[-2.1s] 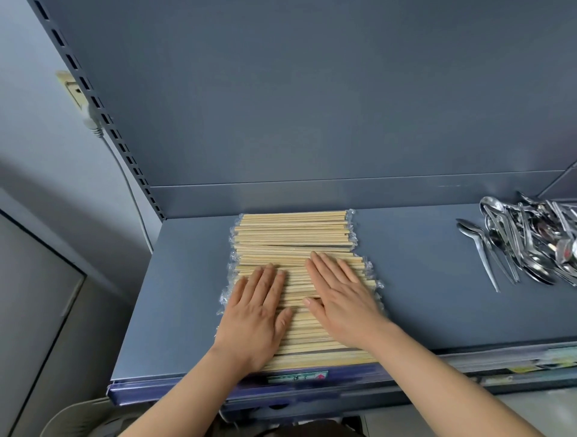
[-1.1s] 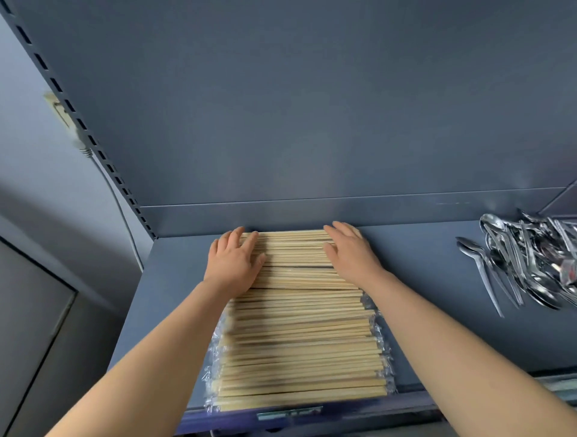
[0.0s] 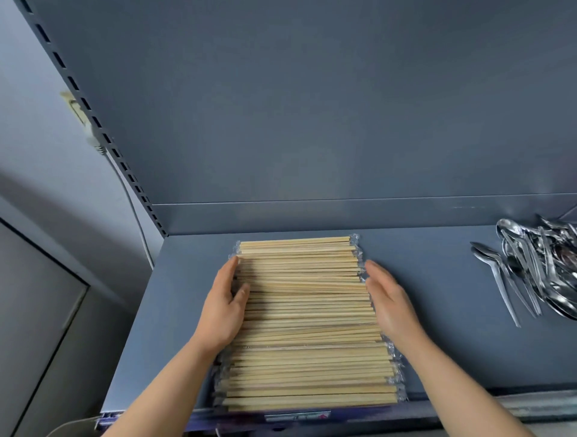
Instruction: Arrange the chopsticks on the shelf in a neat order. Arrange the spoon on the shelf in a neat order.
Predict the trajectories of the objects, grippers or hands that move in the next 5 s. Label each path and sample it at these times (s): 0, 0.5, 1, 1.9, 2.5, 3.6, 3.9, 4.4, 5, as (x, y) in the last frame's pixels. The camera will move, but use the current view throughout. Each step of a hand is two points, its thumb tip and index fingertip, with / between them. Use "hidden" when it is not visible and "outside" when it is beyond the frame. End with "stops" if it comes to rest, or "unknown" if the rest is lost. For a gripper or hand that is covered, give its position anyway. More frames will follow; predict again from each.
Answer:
stack of steel spoons: hidden hidden hidden hidden (506, 261) (543, 294) (531, 280) (499, 264) (476, 252)
left hand: (243, 284)/(236, 258) (242, 309)/(236, 278) (239, 309)/(232, 283) (339, 274)/(335, 267) (515, 242)/(483, 235) (564, 305)/(531, 301) (521, 292)/(519, 298) (474, 268)/(477, 262) (456, 252)/(457, 248)
right hand: (367, 279)/(364, 260) (367, 307)/(370, 283) (367, 303)/(372, 275) (431, 275)/(432, 260) (567, 258)/(572, 263) (558, 284)/(553, 276) (556, 281)/(538, 269) (519, 262)/(503, 241) (504, 252)/(491, 245)

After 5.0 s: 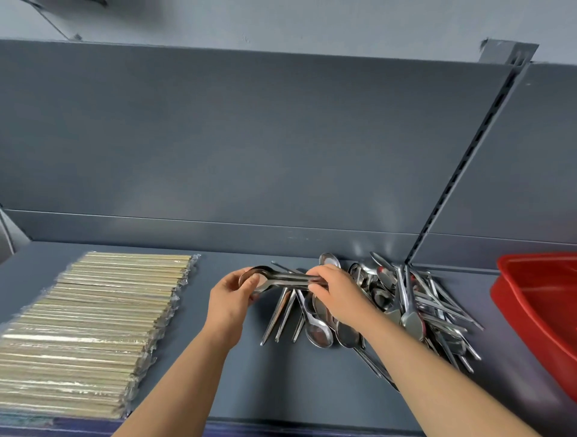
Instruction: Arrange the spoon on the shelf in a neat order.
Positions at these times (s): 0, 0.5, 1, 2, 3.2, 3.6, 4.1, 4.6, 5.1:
stack of steel spoons: (279, 280) (256, 269) (298, 323) (274, 346) (292, 380) (333, 389) (282, 363) (283, 335) (245, 341)
steel spoon: hidden (329, 250) (332, 273) hidden hidden hidden hidden hidden hidden
steel spoon: hidden hidden hidden hidden (365, 360) (358, 330) hidden hidden hidden
steel spoon: hidden hidden hidden hidden (330, 313) (330, 313) (325, 316) (289, 282) hidden
left hand: (256, 277)/(257, 274) (236, 264)/(237, 259) (288, 259)/(288, 281) (282, 295)/(276, 299) (295, 307)/(302, 319) (326, 322)/(337, 334) (271, 303)/(275, 315) (287, 297)/(276, 292) (240, 292)/(247, 286)
right hand: (309, 283)/(304, 275) (329, 270)/(327, 261) (330, 272)/(323, 273) (315, 285)/(311, 285) (373, 363)/(366, 362) (346, 339)/(354, 334) (333, 315)/(323, 300) (292, 285)/(289, 283) (297, 302)/(311, 316)

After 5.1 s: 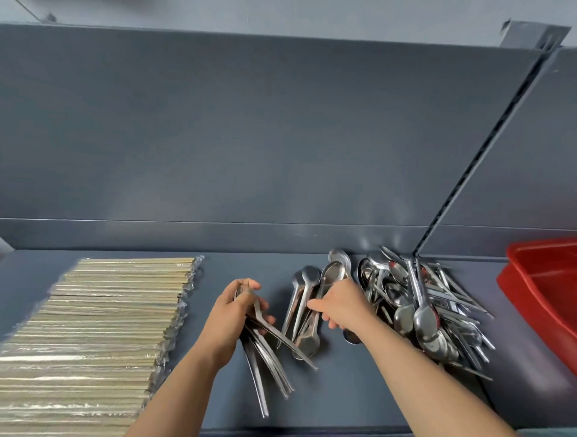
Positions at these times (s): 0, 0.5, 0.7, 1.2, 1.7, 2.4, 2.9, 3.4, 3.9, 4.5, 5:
stack of steel spoons: (261, 347) (273, 335) (263, 330) (244, 315) (247, 324) (269, 323) (281, 319) (308, 334) (295, 326) (309, 312) (302, 306)
steel spoon: (313, 324) (294, 293) (288, 300) hidden hidden hidden hidden hidden hidden hidden hidden
steel spoon: hidden (319, 284) (319, 284) (319, 284) (319, 284) (313, 284) (316, 311) (321, 320) hidden hidden hidden
steel spoon: hidden hidden hidden hidden (344, 267) (344, 267) (344, 267) (344, 267) (346, 277) (316, 292) hidden
left hand: (252, 296)/(259, 290) (278, 289)/(273, 294) (253, 290)/(255, 279) (250, 277)/(238, 275) (244, 269)/(244, 281) (267, 260)/(271, 269) (305, 274)/(294, 275) (318, 289)/(314, 290) (295, 279)/(294, 272) (313, 269)/(309, 264) (294, 271)/(292, 259)
right hand: (310, 302)/(326, 316) (304, 290)/(302, 293) (307, 299)/(305, 301) (294, 298)/(316, 319) (293, 294)/(301, 302) (344, 280)/(346, 287) (326, 276)/(323, 277) (332, 283)/(330, 283) (354, 260)/(348, 264) (315, 261)/(310, 263) (306, 323)/(306, 324)

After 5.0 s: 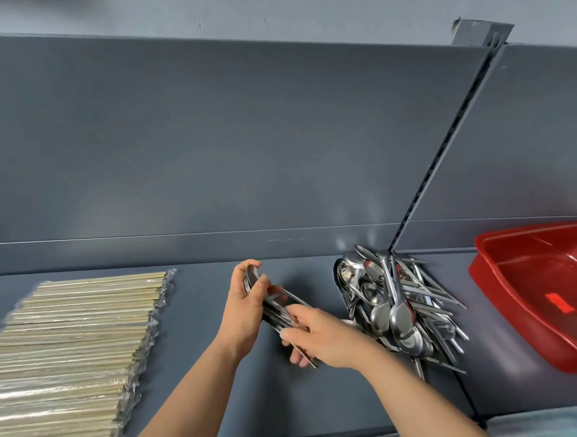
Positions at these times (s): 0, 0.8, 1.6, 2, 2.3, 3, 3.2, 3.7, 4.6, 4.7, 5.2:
stack of steel spoons: (277, 314) (280, 320) (267, 362) (306, 348) (331, 337) (359, 339) (367, 349) (360, 355) (388, 354) (389, 349) (335, 346)
steel spoon: (302, 302) (302, 302) (310, 279) (313, 309) (358, 312) hidden hidden hidden hidden hidden hidden
steel spoon: hidden hidden hidden hidden hidden hidden hidden hidden (404, 266) (400, 273) (417, 272)
left hand: (267, 278)/(265, 267) (271, 284)/(274, 267) (260, 303)/(264, 306) (302, 293)/(303, 301) (316, 299)/(319, 281) (342, 286)/(343, 283) (355, 287)/(355, 290) (343, 299)/(345, 301) (380, 295)/(372, 301) (375, 290)/(373, 293) (315, 300)/(321, 296)
right hand: (281, 332)/(282, 333) (292, 332)/(293, 348) (316, 289)/(317, 297) (327, 321)/(323, 315) (385, 321)/(375, 298) (356, 303)/(360, 311) (361, 297)/(374, 312) (385, 276)/(382, 289) (407, 255)/(406, 260) (402, 263)/(400, 266) (437, 254)/(439, 254)

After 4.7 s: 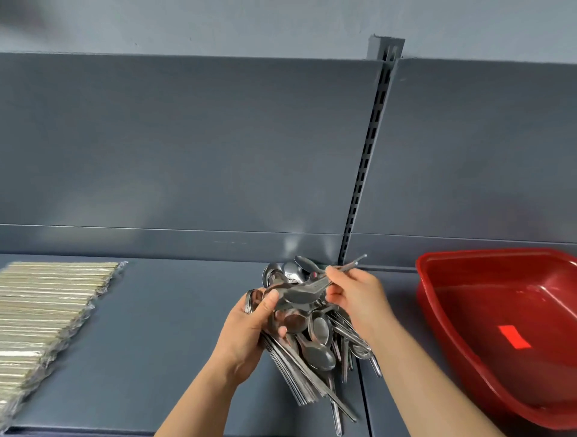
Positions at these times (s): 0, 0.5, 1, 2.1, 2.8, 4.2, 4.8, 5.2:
stack of steel spoons: (282, 355) (242, 347) (254, 359) (284, 346) (289, 332) (223, 393) (219, 433) (248, 399)
steel spoon: (323, 282) (335, 282) (297, 302) hidden hidden hidden hidden hidden
steel spoon: hidden hidden hidden (349, 286) (340, 272) hidden hidden hidden
steel spoon: hidden hidden hidden hidden (318, 392) (308, 397) (299, 381) (261, 385)
left hand: (279, 294)/(283, 297) (233, 300)/(237, 296) (259, 306)/(255, 302) (276, 278)/(271, 300) (277, 274)/(277, 282) (223, 319)/(232, 318) (237, 369)/(239, 359) (249, 339)/(251, 333)
right hand: (325, 273)/(324, 275) (358, 265)/(357, 265) (318, 290)/(321, 286) (366, 315)/(365, 324) (355, 282)/(348, 278) (299, 384)/(290, 371) (289, 349)/(286, 361) (282, 328)/(284, 342)

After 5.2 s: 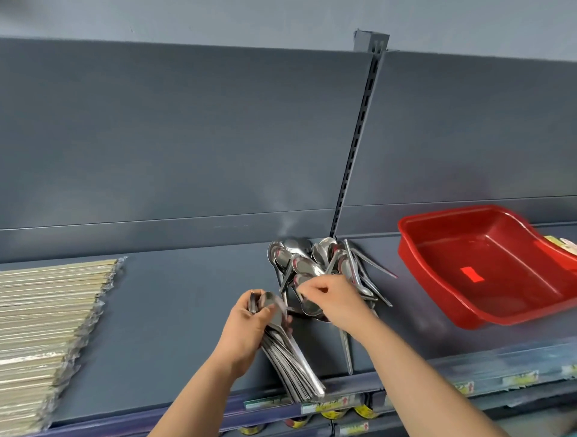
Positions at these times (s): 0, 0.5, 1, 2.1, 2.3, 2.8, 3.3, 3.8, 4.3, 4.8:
stack of steel spoons: (282, 353) (280, 349) (273, 340) (269, 342) (278, 333) (269, 302) (251, 291) (275, 326) (296, 346) (292, 333)
steel spoon: hidden (309, 310) (302, 296) hidden hidden hidden hidden hidden hidden hidden
steel spoon: hidden hidden hidden (309, 299) (289, 274) (264, 279) hidden hidden hidden hidden
steel spoon: hidden hidden hidden hidden hidden hidden hidden (332, 308) (334, 308) (309, 320)
left hand: (274, 305)/(274, 300) (270, 304)/(274, 301) (264, 280)/(270, 289) (261, 297)/(262, 297) (274, 285)/(266, 290) (257, 261)/(256, 267) (222, 258)/(224, 260) (259, 284)/(259, 284) (283, 295)/(287, 302) (279, 284)/(279, 290)
right hand: (302, 291)/(304, 302) (332, 314)/(331, 321) (328, 294)/(324, 298) (305, 295)/(301, 294) (289, 274)/(285, 271) (261, 270)/(254, 268) (275, 284)/(261, 279) (339, 314)/(340, 307) (344, 311)/(340, 317) (335, 293)/(332, 290)

